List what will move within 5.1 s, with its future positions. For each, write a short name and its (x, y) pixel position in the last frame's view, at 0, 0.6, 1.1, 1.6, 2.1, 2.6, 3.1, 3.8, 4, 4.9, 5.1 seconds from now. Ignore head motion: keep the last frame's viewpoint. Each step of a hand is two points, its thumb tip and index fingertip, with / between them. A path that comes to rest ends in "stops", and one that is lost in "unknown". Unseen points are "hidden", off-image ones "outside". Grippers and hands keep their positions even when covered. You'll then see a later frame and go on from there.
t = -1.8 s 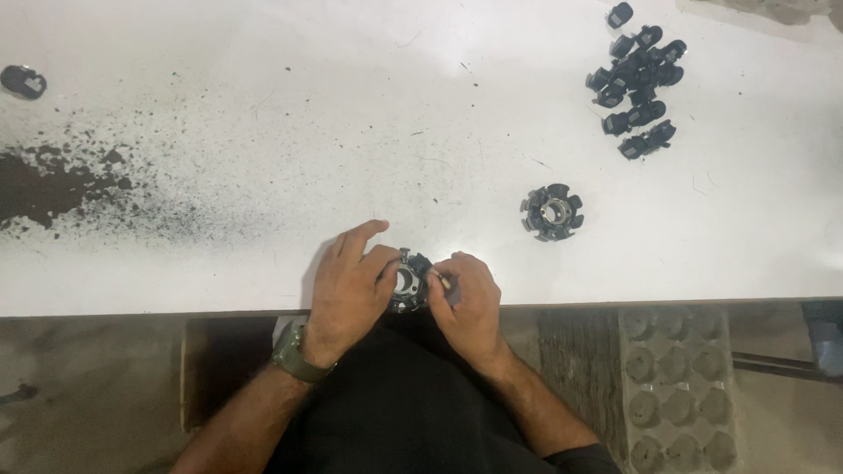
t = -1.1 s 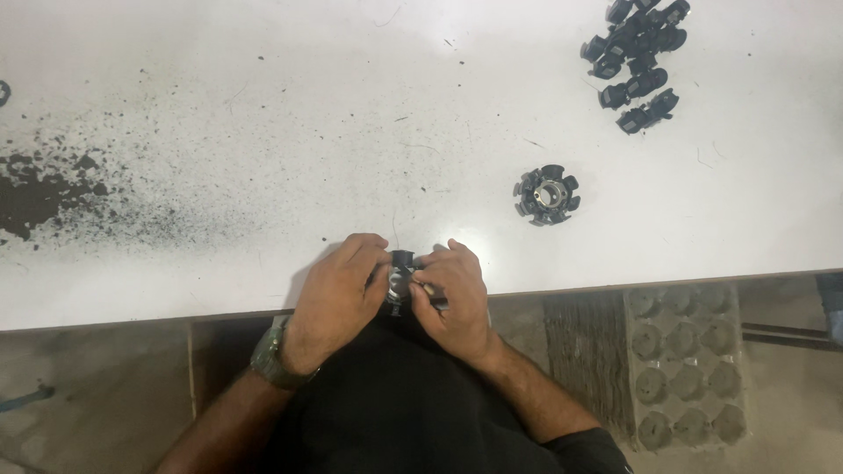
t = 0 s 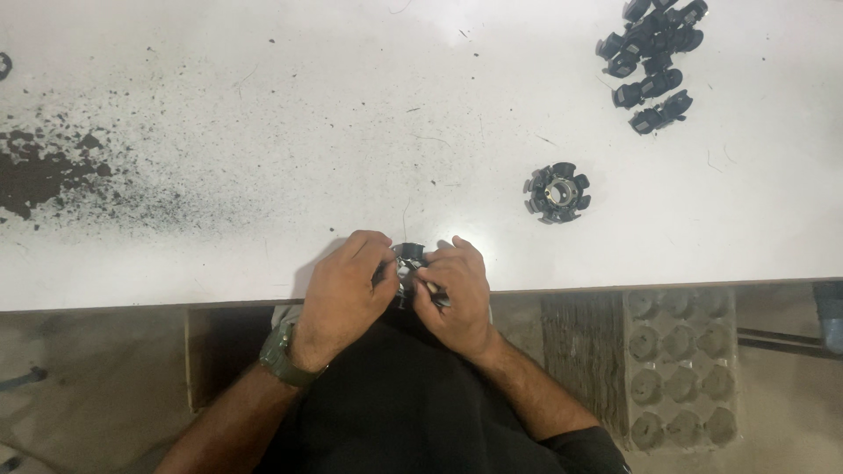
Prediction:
black stator ring with metal hub: (407, 274) (407, 272) (456, 241) (499, 223) (506, 227) stops
black stator ring with metal hub: hidden hidden outside outside (233, 269) (327, 273) (345, 275) (352, 279) (351, 280) (359, 275) (353, 279)
small blade with taped grip: (433, 290) (428, 288) (470, 256) (515, 232) (526, 236) (410, 264) (401, 269) (407, 278) stops
left hand: (390, 265)/(387, 256) (388, 270)/(386, 260) (158, 222)/(122, 197) (54, 202)/(11, 181) (207, 263)/(222, 234) (360, 319)/(327, 253) (313, 290)/(302, 296) (354, 330)/(331, 324) (306, 313)/(298, 317) (312, 298)/(292, 303) (351, 319)/(343, 293)
right hand: (417, 280)/(423, 272) (412, 279)/(417, 271) (452, 246)/(461, 238) (506, 228)/(520, 219) (516, 234)/(529, 222) (411, 272)/(416, 261) (391, 268)/(399, 258) (394, 276)/(406, 262) stops

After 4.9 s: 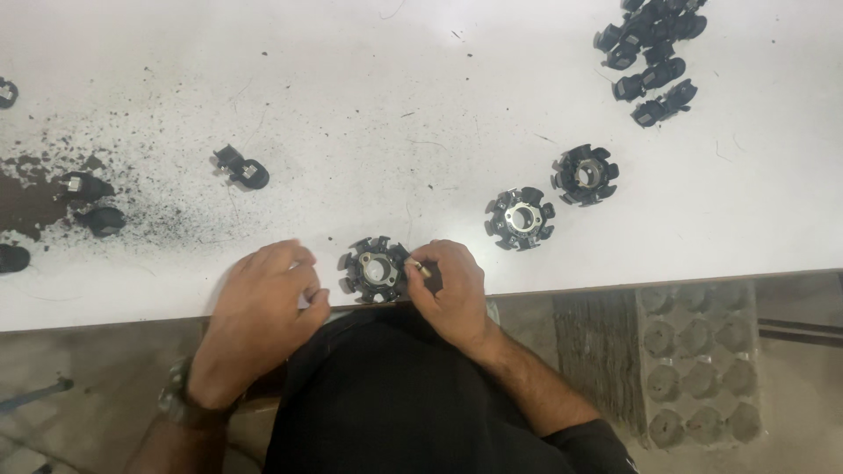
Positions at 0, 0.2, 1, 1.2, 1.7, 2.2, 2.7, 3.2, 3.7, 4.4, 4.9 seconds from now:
black stator ring with metal hub: (375, 270) (370, 274) (369, 273) (369, 274) (369, 266) (358, 276) (359, 283) (372, 282) stops
small blade with taped grip: (421, 269) (418, 272) (406, 282) (407, 282) (410, 280) (396, 285) (407, 276) (415, 274) (416, 269) stops
left hand: (333, 293)/(315, 297) (369, 311)/(361, 287) (378, 275)/(374, 263) (383, 280)/(379, 268) (377, 268)/(371, 267) (369, 271)/(363, 272) (370, 275)/(357, 260) (372, 273)/(361, 258) (361, 266)/(354, 262) (365, 266)/(360, 246) (371, 270)/(372, 257)
right hand: (411, 267)/(418, 256) (407, 269)/(417, 258) (398, 281)/(403, 269) (397, 280)/(400, 266) (400, 279)/(402, 269) (390, 283)/(386, 273) (397, 273)/(401, 262) (402, 272)/(404, 262) stops

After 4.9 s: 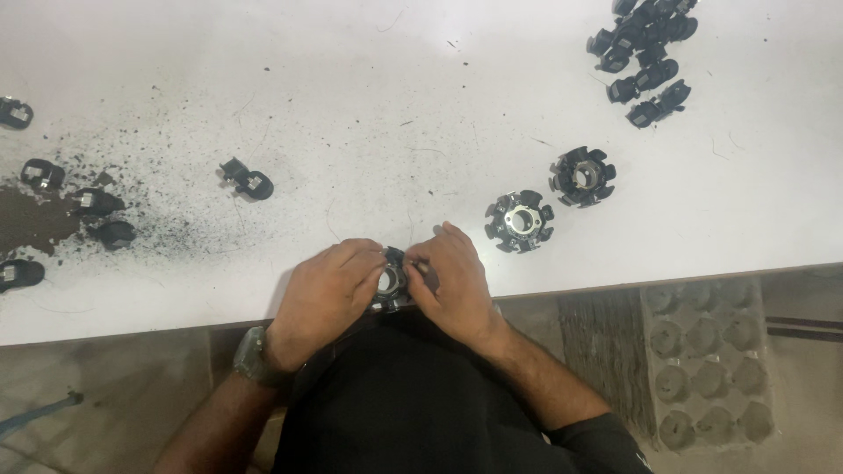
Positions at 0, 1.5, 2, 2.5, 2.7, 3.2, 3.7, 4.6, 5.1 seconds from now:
black stator ring with metal hub: (519, 221) (519, 221) (519, 221) (536, 222) (579, 183) (770, 130) (841, 84) stops
black stator ring with metal hub: (582, 176) (582, 176) (582, 176) (582, 176) (585, 191) (781, 137) outside stops
black stator ring with metal hub: (385, 280) (420, 254) (464, 220) (502, 218) (549, 180) (755, 126) outside stops
small blade with taped grip: (420, 266) hidden (675, 237) (726, 242) (712, 235) (726, 240) (721, 228) (499, 191) (472, 206)
small black bobbin: (14, 113) (14, 113) (14, 113) (14, 113) (14, 113) (14, 113) (14, 113) (14, 113) (298, 121)
small black bobbin: (96, 203) (96, 203) (96, 203) (96, 203) (96, 203) (96, 203) (96, 203) (96, 203) (291, 179)
small black bobbin: (113, 234) (113, 234) (113, 234) (113, 234) (113, 234) (113, 234) (113, 234) (113, 234) (211, 233)
small black bobbin: (20, 274) (20, 274) (20, 274) (20, 274) (20, 274) (20, 274) (20, 274) (20, 274) (272, 201)
left hand: (377, 271)/(378, 259) (393, 292)/(376, 249) (516, 258)/(520, 176) (580, 231)/(606, 163) (615, 195)/(659, 139) (762, 165)/(833, 104) (451, 263)/(457, 215) outside (322, 112)/(308, 103)
right hand: (410, 269)/(410, 257) (427, 262)/(428, 251) (670, 250)/(692, 243) (721, 250)/(739, 247) (709, 239)/(723, 240) (719, 243)/(739, 248) (715, 232)/(738, 236) (503, 199)/(510, 181) (475, 210)/(477, 198)

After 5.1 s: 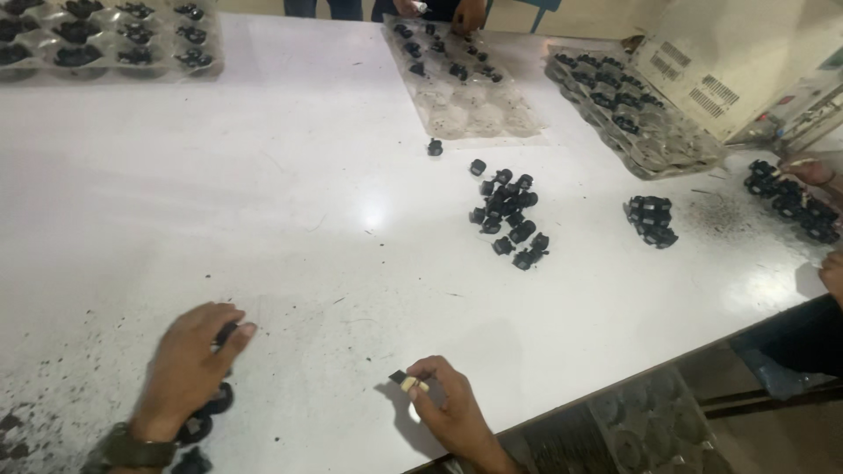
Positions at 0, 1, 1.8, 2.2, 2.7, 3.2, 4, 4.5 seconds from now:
small blade with taped grip: (410, 383) (405, 394) (377, 420) (402, 419) (380, 471) outside outside (390, 419)
small black bobbin: (227, 333) (294, 325) stops
small black bobbin: (217, 396) (288, 396) stops
small black bobbin: outside (308, 446) (359, 448) (349, 447) stops
small black bobbin: (194, 427) (259, 421) stops
left hand: (252, 323)/(237, 314) (321, 454)/(305, 435) (347, 464)/(348, 444) (347, 466)/(341, 454) (349, 469)/(345, 456) (353, 467)/(349, 456) (343, 463)/(343, 450) (338, 452)/(329, 432)
right hand: (413, 387)/(413, 374) (421, 410)/(406, 403) (363, 464)/(373, 434) (395, 447)/(395, 431) (374, 473)/(374, 458) (369, 471)/(370, 459) (368, 472)/(365, 468) (382, 464)/(381, 435)

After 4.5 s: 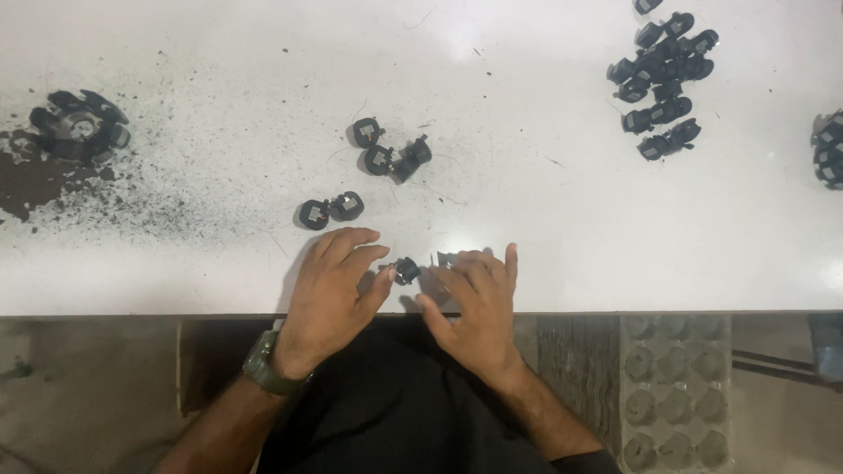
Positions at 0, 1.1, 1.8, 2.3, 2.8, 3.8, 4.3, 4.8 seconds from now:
small blade with taped grip: (445, 262) (431, 262) (428, 316) (431, 316) (476, 264) (424, 264) (413, 258) (405, 265)
small black bobbin: (346, 205) (346, 205) (346, 205) (346, 205) (354, 214) (415, 294) (402, 287) (395, 285)
small black bobbin: (406, 270) (411, 285) (414, 284) (417, 281) (519, 213) stops
left hand: (388, 273)/(383, 252) (396, 283)/(392, 278) (396, 290)/(388, 290) (404, 294)/(395, 292) (354, 227)/(352, 199) (398, 317)/(400, 303) (379, 302)/(397, 263) (382, 316)/(388, 300)
right hand: (426, 298)/(433, 273) (415, 304)/(424, 277) (418, 310)/(426, 298) (420, 305)/(422, 298) (477, 276)/(471, 270) (402, 315)/(411, 279) (396, 304)/(408, 272) (395, 313)/(402, 281)

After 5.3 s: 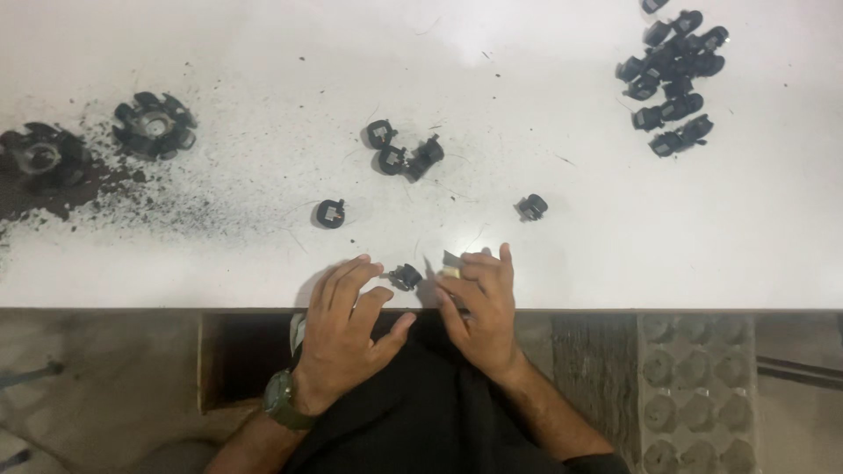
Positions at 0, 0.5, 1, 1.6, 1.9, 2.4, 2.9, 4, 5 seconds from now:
small blade with taped grip: (450, 266) (430, 308) (423, 308) (422, 310) (420, 309) (419, 312) (420, 323) (426, 282) (423, 264)
left hand: (406, 318)/(388, 295) (396, 300)/(393, 291) (393, 293)/(393, 286) (389, 291)/(387, 283) (387, 297)/(383, 296) (398, 291)/(391, 287) (385, 294)/(385, 288) (382, 295)/(376, 278) (381, 293)/(377, 290)
right hand: (433, 293)/(437, 276) (418, 306)/(420, 291) (414, 304)/(415, 293) (412, 307)/(413, 295) (412, 306)/(413, 294) (410, 308)/(411, 295) (409, 313)/(411, 309) (419, 295)/(409, 286) (408, 307)/(410, 279)

